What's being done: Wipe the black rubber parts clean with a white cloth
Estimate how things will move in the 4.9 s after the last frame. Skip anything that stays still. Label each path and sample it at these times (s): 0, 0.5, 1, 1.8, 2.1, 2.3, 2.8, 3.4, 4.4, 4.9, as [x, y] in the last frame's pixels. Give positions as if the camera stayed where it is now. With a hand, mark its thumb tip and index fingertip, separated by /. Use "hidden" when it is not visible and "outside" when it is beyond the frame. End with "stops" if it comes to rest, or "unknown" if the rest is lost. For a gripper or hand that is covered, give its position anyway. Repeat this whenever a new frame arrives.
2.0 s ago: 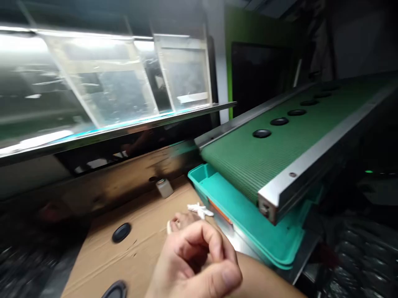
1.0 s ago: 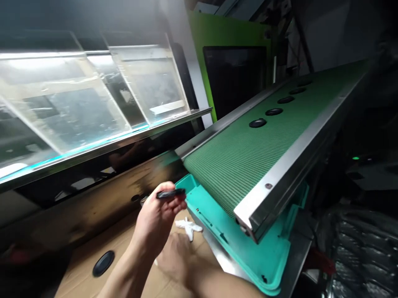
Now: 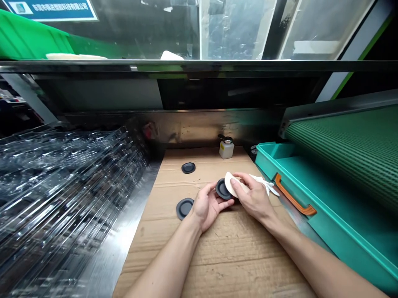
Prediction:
black round rubber part: [224, 190] [221, 189] [220, 188] [212, 189] [210, 189] [208, 187] [215, 186] [216, 188] [219, 189] [221, 189]
white half-round pad: [231, 183] [242, 178] [258, 197] stops
small white twisted cloth: [266, 185] [266, 185] [251, 174] [228, 136] [228, 134] [221, 156] [214, 194] [214, 191] [222, 180] [226, 182]
left hand: [220, 184]/[225, 183] [213, 178]/[224, 179] [214, 177]/[226, 180] [206, 175]/[224, 182] [206, 176]/[222, 180] [205, 177]/[218, 176] [211, 178]/[223, 178] [213, 178]/[223, 181] [215, 178]/[225, 177] [216, 178]/[228, 177]
right hand: [234, 182]/[233, 177] [240, 176]/[240, 179] [255, 177]/[253, 176] [230, 138]/[227, 140] [229, 136]/[228, 138] [224, 156]/[222, 156] [217, 192]/[215, 196] [217, 191]/[216, 194] [224, 180]/[221, 180] [224, 180]/[221, 180]

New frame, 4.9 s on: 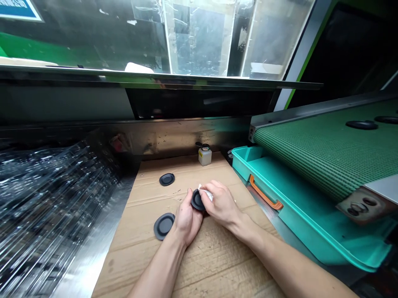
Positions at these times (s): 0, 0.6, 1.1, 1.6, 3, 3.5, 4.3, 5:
black round rubber part: [198, 200] [195, 194] [194, 196] [193, 196] [191, 193] [197, 195] [195, 193] [194, 195]
small white twisted cloth: [205, 191] [190, 201] [200, 194] [199, 196] [192, 199] [206, 192] [201, 192] [203, 207]
left hand: [194, 188]/[206, 185] [190, 189]/[199, 183] [189, 188]/[197, 184] [186, 189]/[195, 185] [188, 190]/[197, 185] [190, 189]/[199, 185] [191, 189]/[199, 185] [187, 190]/[197, 184]
right hand: [202, 190]/[200, 189] [195, 205]/[195, 209] [202, 200]/[201, 203] [202, 200]/[201, 203] [197, 201]/[195, 204] [202, 200]/[200, 203] [196, 197]/[195, 201] [200, 203]/[199, 207]

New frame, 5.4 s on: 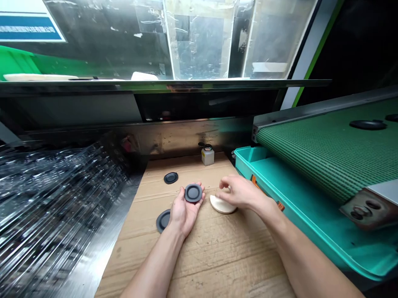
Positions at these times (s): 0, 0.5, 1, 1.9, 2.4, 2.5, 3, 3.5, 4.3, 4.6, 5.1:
white half-round pad: [222, 204] [190, 196] [191, 196] [207, 194] [196, 189] [199, 181] [195, 190] [218, 175] [205, 189] [203, 191] [213, 181]
small white twisted cloth: [216, 195] [239, 185] stops
left hand: [185, 188]/[194, 182] [185, 187]/[195, 182] [186, 187]/[196, 184] [191, 187]/[200, 185] [191, 187]/[201, 184] [190, 187]/[202, 183] [187, 188]/[198, 182] [188, 188]/[199, 185] [188, 187]/[196, 182] [191, 186]/[200, 185] [194, 188]/[204, 184]
right hand: [222, 195]/[223, 188] [195, 203]/[193, 194] [195, 201]/[192, 191] [205, 196]/[200, 190] [198, 192]/[196, 183] [199, 188]/[199, 179] [197, 190]/[200, 179] [216, 175]/[215, 167] [205, 190]/[202, 183] [204, 186]/[201, 180] [214, 181]/[213, 176]

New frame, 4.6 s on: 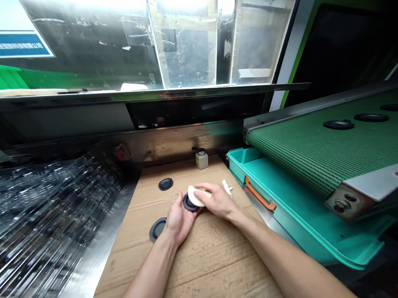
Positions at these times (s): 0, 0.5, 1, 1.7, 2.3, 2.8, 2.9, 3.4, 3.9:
black round rubber part: [190, 202] [193, 200] [206, 204] [205, 207] [207, 206] [206, 219] [207, 222] [159, 192] [167, 182]
white half-round pad: [195, 196] [205, 186] [205, 186] [204, 187] [204, 186] [209, 188] [210, 188] [200, 194] [199, 193]
left hand: [185, 192]/[194, 190] [188, 194]/[198, 189] [214, 213]/[196, 184] [215, 216]/[195, 185] [216, 215]/[194, 184] [215, 221]/[206, 210] [218, 228]/[208, 212] [171, 191]/[162, 180] [174, 185]/[167, 172]
right hand: [198, 191]/[195, 185] [208, 185]/[207, 180] [207, 188]/[207, 185] [206, 187]/[207, 184] [206, 188]/[206, 184] [211, 186]/[212, 182] [211, 187]/[211, 182] [203, 193]/[202, 187] [202, 192]/[200, 187]

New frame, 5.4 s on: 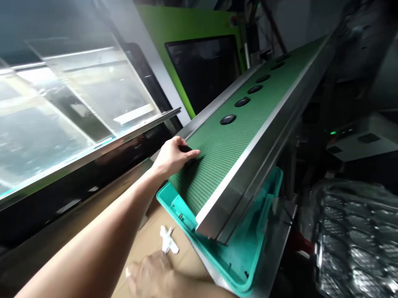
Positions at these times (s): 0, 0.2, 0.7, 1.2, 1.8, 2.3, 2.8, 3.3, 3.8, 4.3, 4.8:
black round rubber part: [185, 149] [115, 255] outside outside outside outside outside outside outside outside outside
white half-round pad: [128, 272] [126, 280] outside stops
small white twisted cloth: [168, 240] [168, 240] [143, 229] [120, 218] [120, 223] outside outside outside outside outside outside
left hand: [198, 152]/[186, 148] [123, 226]/[123, 232] outside outside outside outside outside outside outside outside outside
right hand: [125, 285]/[134, 277] [127, 285]/[135, 277] [144, 252]/[151, 243] [118, 221]/[122, 217] [119, 223]/[120, 224] outside outside outside outside outside outside

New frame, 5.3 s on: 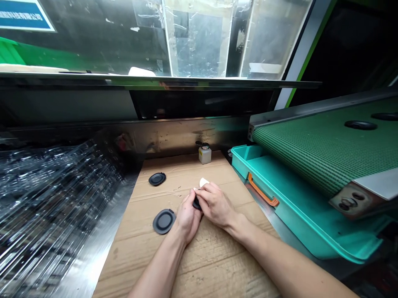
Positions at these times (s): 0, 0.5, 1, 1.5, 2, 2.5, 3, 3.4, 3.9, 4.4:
black round rubber part: [197, 202] [194, 197] [194, 197] [197, 196] [195, 197] [200, 203] [193, 196] [195, 195] [190, 196] [198, 206]
small white twisted cloth: [195, 190] [196, 190] [199, 193] [201, 193] [199, 196] [197, 188] [203, 191] [192, 202] [196, 197] [195, 189]
left hand: [196, 188]/[203, 187] [192, 189]/[198, 186] [191, 189]/[197, 184] [192, 189]/[198, 186] [191, 189]/[198, 186] [201, 190]/[207, 186] [189, 190]/[194, 185] [190, 191]/[195, 184] [186, 190]/[192, 184] [199, 192]/[205, 189]
right hand: [200, 195]/[195, 193] [199, 198]/[195, 198] [201, 195]/[198, 196] [204, 198]/[201, 199] [202, 200]/[200, 202] [204, 193]/[197, 189] [204, 198]/[201, 201] [197, 204]/[194, 206] [199, 205]/[195, 205] [200, 194]/[196, 194]

